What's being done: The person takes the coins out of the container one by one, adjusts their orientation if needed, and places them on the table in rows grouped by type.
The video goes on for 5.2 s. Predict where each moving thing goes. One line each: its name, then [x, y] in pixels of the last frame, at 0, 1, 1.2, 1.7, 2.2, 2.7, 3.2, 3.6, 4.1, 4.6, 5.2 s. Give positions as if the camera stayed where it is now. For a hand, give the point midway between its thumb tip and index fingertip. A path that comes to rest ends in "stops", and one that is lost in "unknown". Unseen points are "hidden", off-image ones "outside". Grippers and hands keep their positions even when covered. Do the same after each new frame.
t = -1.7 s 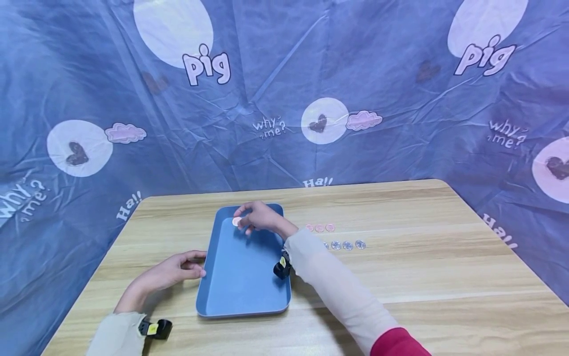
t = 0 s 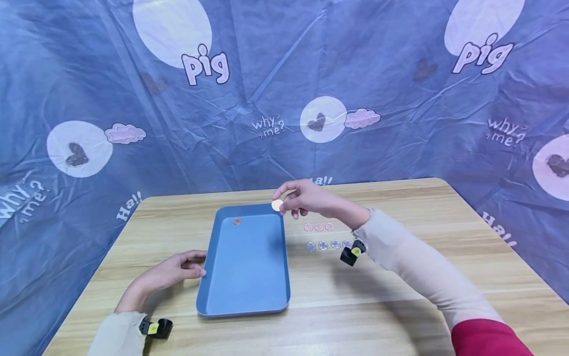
pink coin: [277, 205] [327, 207] [331, 211] [333, 219] [338, 223] stops
right hand: [282, 205] [333, 208] [338, 213] [340, 221] [345, 225] [348, 226] [347, 227] [350, 213] [334, 200] [306, 188] [261, 183]

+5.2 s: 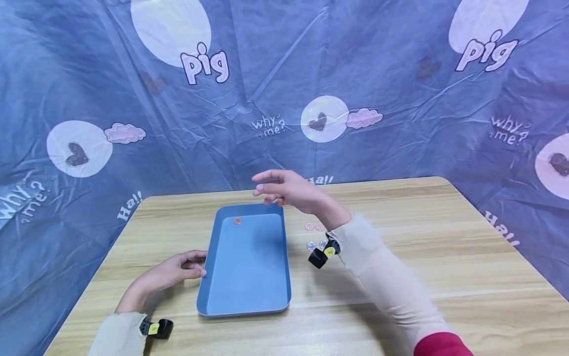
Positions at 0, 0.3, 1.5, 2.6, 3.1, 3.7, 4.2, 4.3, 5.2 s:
right hand: [260, 184] [245, 186] [228, 212] [236, 215] [237, 220] [237, 225] [235, 231] stops

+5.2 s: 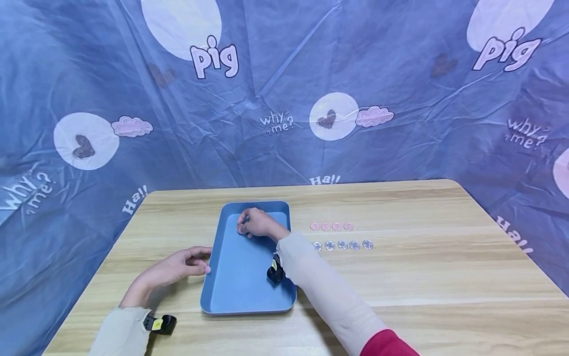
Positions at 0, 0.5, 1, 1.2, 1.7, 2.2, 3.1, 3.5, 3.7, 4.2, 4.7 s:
pink coin: [241, 229] [235, 218] [230, 208] [230, 205] [248, 198] [284, 194] [345, 200] [363, 208] [367, 212] [364, 222] hidden
right hand: [241, 229] [236, 219] [231, 207] [232, 205] [251, 197] [287, 194] [350, 201] [368, 207] [372, 213] [370, 224] unknown

